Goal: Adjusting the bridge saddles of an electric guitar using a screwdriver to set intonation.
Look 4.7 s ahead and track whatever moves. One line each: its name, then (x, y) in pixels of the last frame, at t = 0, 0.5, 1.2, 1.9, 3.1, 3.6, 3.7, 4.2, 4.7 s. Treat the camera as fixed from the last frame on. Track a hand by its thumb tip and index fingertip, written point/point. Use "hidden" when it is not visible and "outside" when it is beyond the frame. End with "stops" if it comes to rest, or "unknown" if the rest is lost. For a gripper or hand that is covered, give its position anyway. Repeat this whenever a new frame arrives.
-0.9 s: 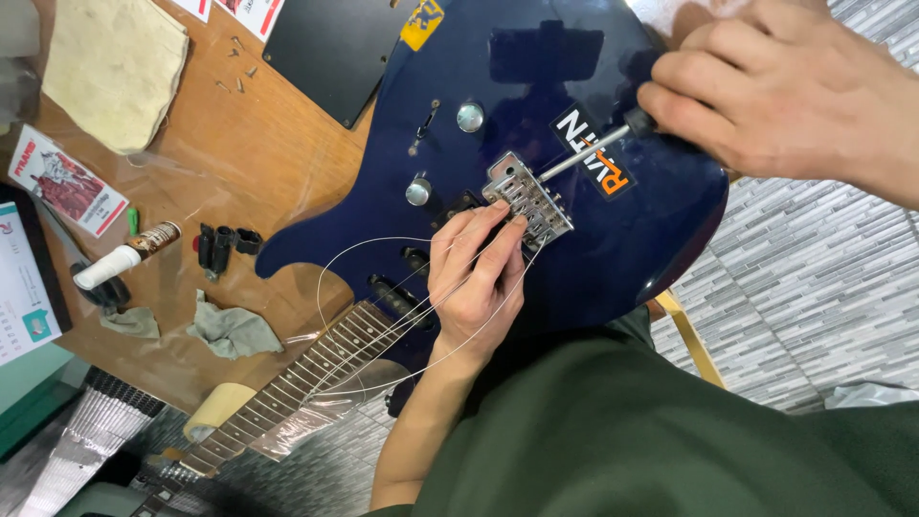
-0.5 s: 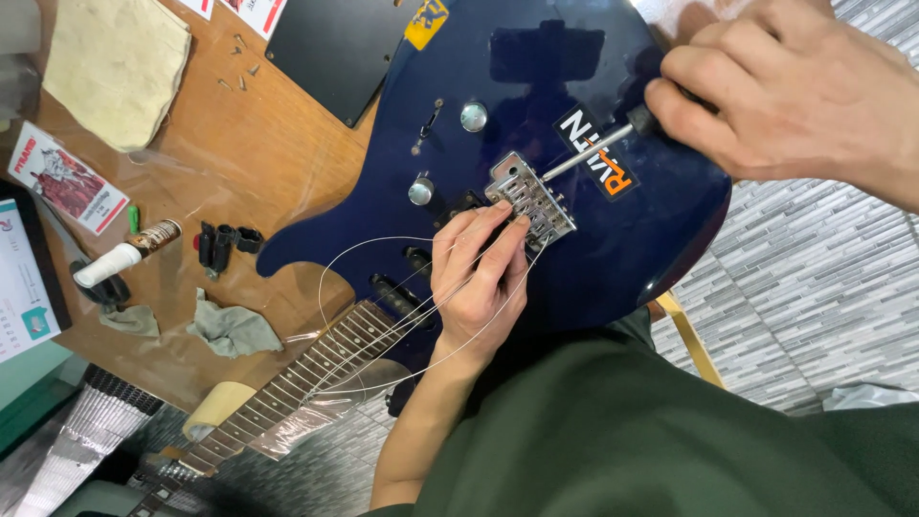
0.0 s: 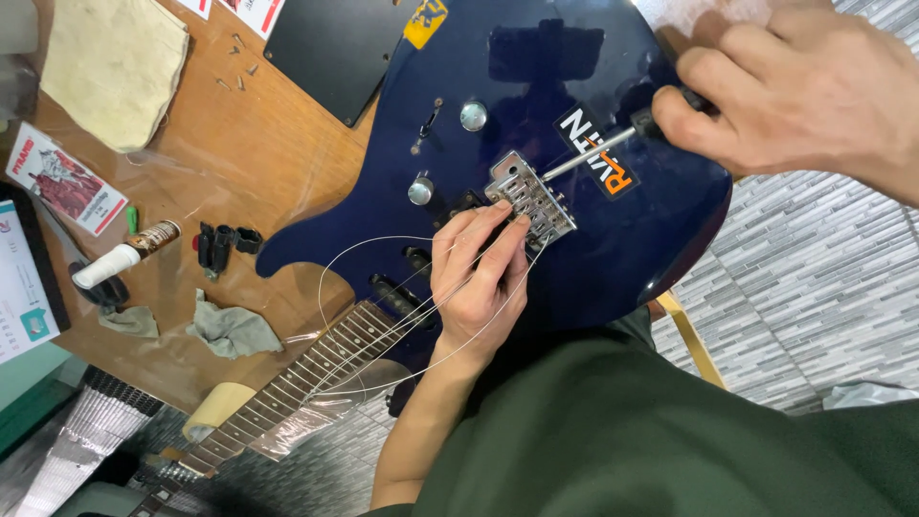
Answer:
right hand: (662, 41)/(678, 85) (659, 123)/(650, 55) (649, 125)/(675, 62) (683, 71)/(681, 77) (669, 39)/(670, 69) (656, 137)/(655, 58) (673, 73)/(651, 56) (673, 75)/(660, 63) (655, 75)/(671, 79)

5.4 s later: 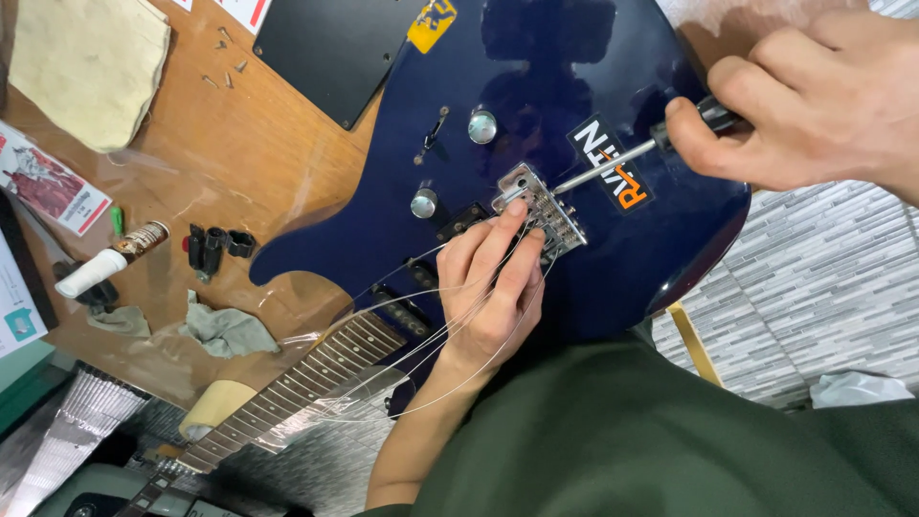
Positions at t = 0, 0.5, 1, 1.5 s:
black-handled screwdriver: (661, 138) (655, 129) (648, 119) (651, 122)
right hand: (687, 46)/(674, 99) (706, 33)/(679, 89) (686, 84)/(664, 68) (706, 65)/(690, 80)

